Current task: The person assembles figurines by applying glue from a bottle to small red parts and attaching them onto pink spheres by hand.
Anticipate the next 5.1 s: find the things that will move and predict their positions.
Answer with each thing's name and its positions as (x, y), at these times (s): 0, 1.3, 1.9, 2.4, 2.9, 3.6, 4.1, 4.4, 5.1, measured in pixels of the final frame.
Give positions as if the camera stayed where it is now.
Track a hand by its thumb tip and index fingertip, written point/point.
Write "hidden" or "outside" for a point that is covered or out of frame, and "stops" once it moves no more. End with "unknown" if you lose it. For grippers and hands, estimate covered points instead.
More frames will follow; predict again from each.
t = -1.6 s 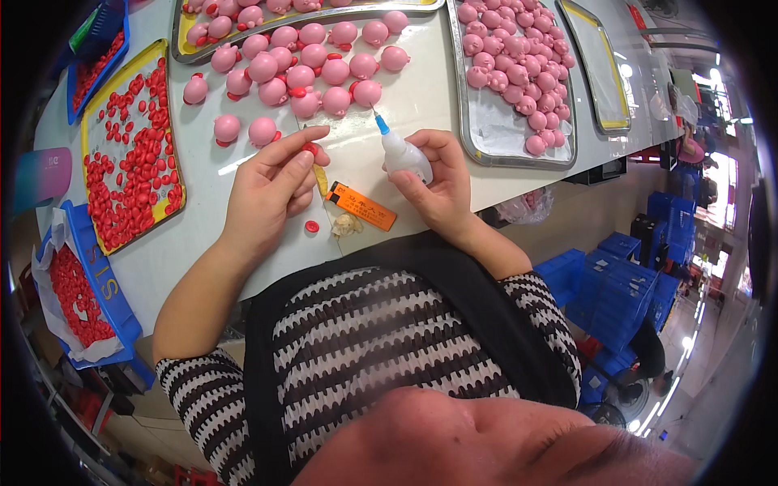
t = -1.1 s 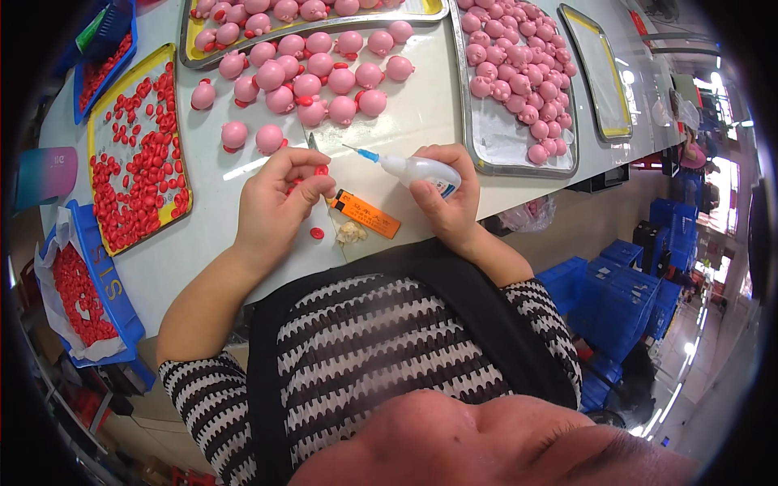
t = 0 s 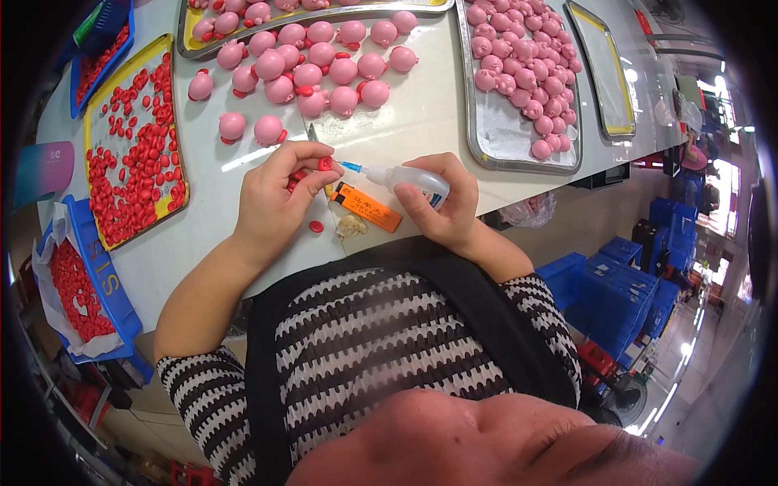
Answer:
glue bottle with blue nozzle: (413, 183) (416, 187) (438, 173) (417, 126) stops
pink sphere: (504, 84) (504, 84) (504, 84) (504, 84) (513, 100) (397, 188) (371, 187) stops
small red cap part: (326, 163) (325, 165) (332, 164) (400, 182) (393, 200) (362, 206) (357, 217) (353, 226) (354, 233)
handful of small red parts: (295, 180) (299, 177) (302, 178) (369, 189) (364, 207) (330, 213) (327, 220) (322, 226) hidden
left hand: (327, 173)/(325, 154) (326, 174)/(324, 155) (334, 176)/(332, 155) (403, 187)/(404, 171) (396, 206)/(395, 188) (365, 218)/(364, 198) (359, 226)/(355, 208) (354, 231)/(348, 206) (356, 242)/(349, 233)
right hand: (393, 189)/(408, 169) (397, 184)/(406, 173) (421, 179)/(428, 162) (491, 147)/(515, 112) (539, 122)/(557, 101) (401, 231)/(400, 187) (372, 233)/(377, 196) (364, 248)/(368, 208) (379, 237)/(370, 211)

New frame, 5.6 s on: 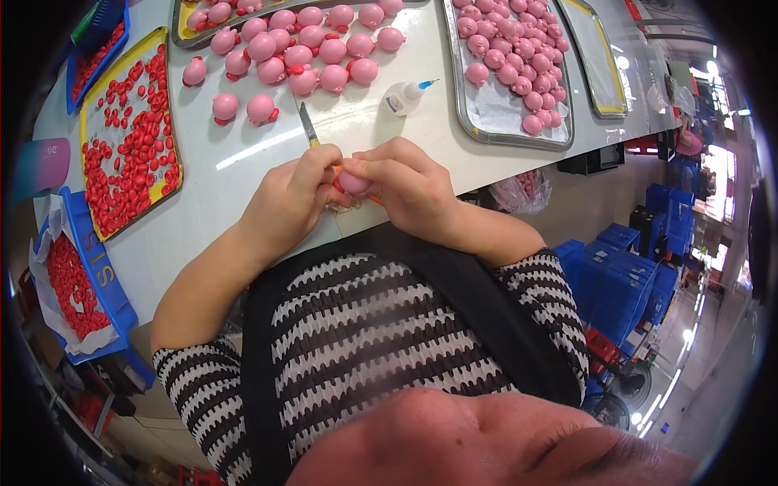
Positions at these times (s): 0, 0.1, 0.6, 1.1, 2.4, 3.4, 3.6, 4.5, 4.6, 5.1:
pink sphere: (354, 180) (352, 178) (363, 157) (363, 160) (321, 123) (270, 79) (244, 86) stops
small red cap part: (338, 183) (341, 182) (369, 148) (369, 137) (410, 143) (388, 111) hidden hidden hidden hidden
handful of small red parts: hidden hidden (330, 147) hidden (393, 159) (381, 151) (393, 156) (399, 203) (396, 201) (448, 188)
left hand: (340, 186)/(338, 158) (344, 185)/(343, 157) (362, 154)/(358, 130) (365, 146)/(369, 124) (398, 125)/(410, 138) (378, 113)/(403, 114) (389, 119)/(414, 120) (407, 191)/(419, 159) (406, 184)/(416, 157) (450, 180)/(458, 164)
right hand: (366, 179)/(354, 158) (369, 180)/(354, 162) (387, 164)/(388, 124) (382, 166)/(389, 123) (574, 224)/(554, 203) (593, 244)/(577, 237) (601, 255)/(587, 248) (598, 350)/(586, 351) (596, 348)/(584, 348) (621, 313)/(609, 313)

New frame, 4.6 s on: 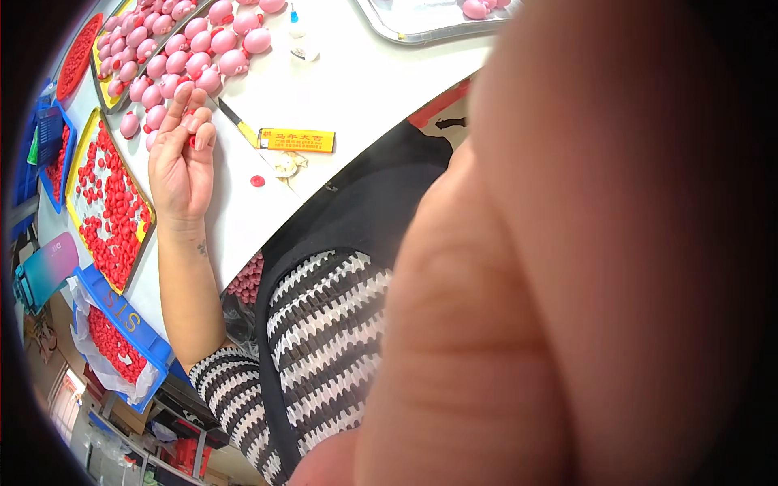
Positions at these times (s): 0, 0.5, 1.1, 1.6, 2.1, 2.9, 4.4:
glue bottle with blue nozzle: (303, 39) (303, 39) (303, 39) (303, 39) hidden hidden outside
handful of small red parts: (191, 140) (228, 90) (102, 210) hidden hidden hidden hidden
left hand: (184, 118)/(192, 87) (216, 82)/(233, 60) (87, 171)/(98, 137) unknown
right hand: (602, 239)/(532, 249) (646, 103)/(599, 103) (170, 28)/(176, 9) unknown

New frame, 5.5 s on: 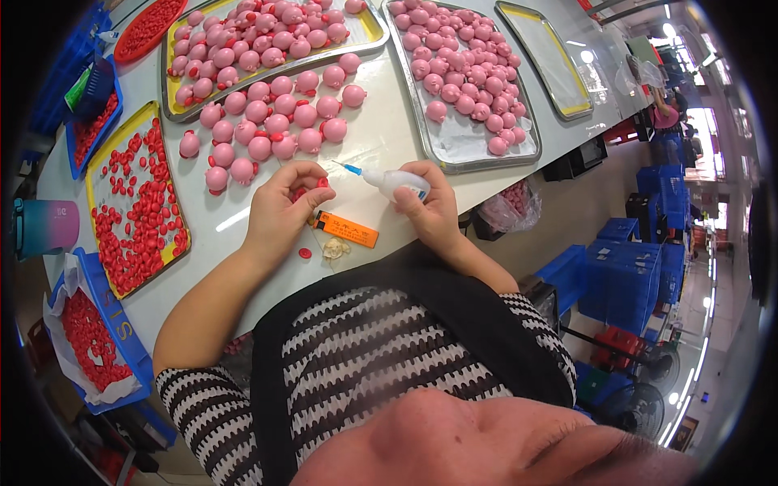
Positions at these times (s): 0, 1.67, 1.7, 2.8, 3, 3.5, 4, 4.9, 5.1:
glue bottle with blue nozzle: (400, 185) (401, 201) (401, 201) (388, 160) stops
pink sphere: (497, 146) (497, 146) (497, 146) (491, 149) (489, 151) (382, 205) (370, 211) (373, 217) (366, 224)
small red cap part: (322, 183) (323, 177) (323, 176) (432, 202) (459, 217) (391, 208) (363, 205) (354, 204) (355, 209)
handful of small red parts: (298, 192) (299, 182) (299, 182) (414, 206) (442, 218) (369, 208) (340, 207) (328, 207) (328, 210)
left hand: (328, 190)/(325, 177) (327, 184)/(323, 168) (327, 184)/(323, 169) (435, 210)/(433, 194) (461, 225)/(458, 209) (395, 219)/(389, 202) (367, 216)/(359, 198) (357, 217)/(352, 201) (356, 220)/(354, 206)
right hand: (392, 194)/(395, 177) (380, 187)/(390, 173) (379, 188)/(389, 173) (546, 162)/(563, 155) (574, 170)/(584, 163) (453, 205)/(428, 181) (394, 213)/(388, 180) (384, 214)/(375, 189) (379, 219)/(368, 198)

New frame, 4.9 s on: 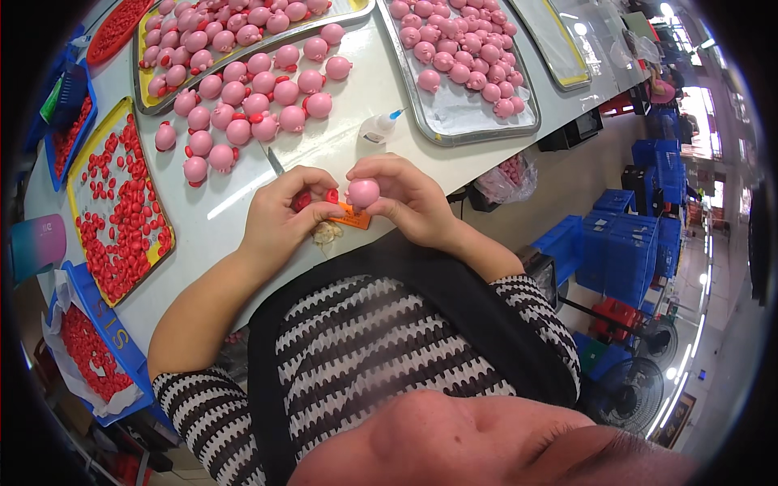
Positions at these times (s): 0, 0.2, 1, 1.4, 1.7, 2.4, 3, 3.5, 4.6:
pink sphere: (362, 192) (353, 203) (352, 191) (354, 190) (350, 196) (432, 223) (479, 251) (477, 258) (472, 253)
small red cap part: (332, 196) (333, 201) (334, 190) (335, 191) (331, 196) (419, 229) (481, 270) (481, 278) (483, 276)
left hand: (336, 211)/(329, 191) (335, 215)/(332, 198) (334, 202)/(328, 171) (337, 201)/(337, 177) (332, 210)/(326, 196) (445, 247)/(420, 200) (481, 265)/(474, 223) (479, 272)/(471, 236) (480, 271)/(474, 237)
right hand: (368, 208)/(355, 177) (363, 211)/(347, 189) (355, 210)/(347, 185) (362, 207)/(355, 191) (358, 207)/(350, 190) (434, 231)/(435, 210) (494, 310)/(487, 231) (490, 313)/(503, 250) (495, 318)/(501, 241)

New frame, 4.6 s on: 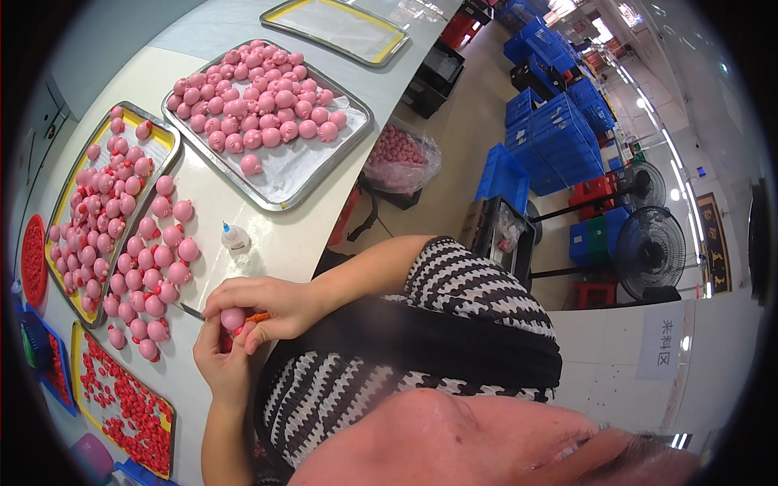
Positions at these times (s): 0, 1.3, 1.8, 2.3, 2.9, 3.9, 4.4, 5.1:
glue bottle with blue nozzle: (236, 239) (236, 239) (236, 239) (236, 239) (237, 244) (244, 253) (259, 238) (269, 264)
pink sphere: (232, 317) (192, 316) (173, 313) (135, 295) stops
small red cap part: (237, 330) (172, 337) (160, 338) hidden hidden hidden hidden hidden
left hand: (249, 324)/(234, 302) (181, 344)/(163, 328) (152, 339)/(160, 333) (135, 349)/(134, 333) (138, 343)/(144, 326) (148, 348)/(151, 339) (154, 348)/(154, 338) (155, 344)/(151, 335)
right hand: (254, 357)/(210, 310) (184, 332)/(164, 323) (174, 336)/(152, 321) (165, 305)/(153, 276) (167, 312)/(154, 290) (170, 330)/(164, 306) (174, 315)/(173, 296) (176, 339)/(170, 319)

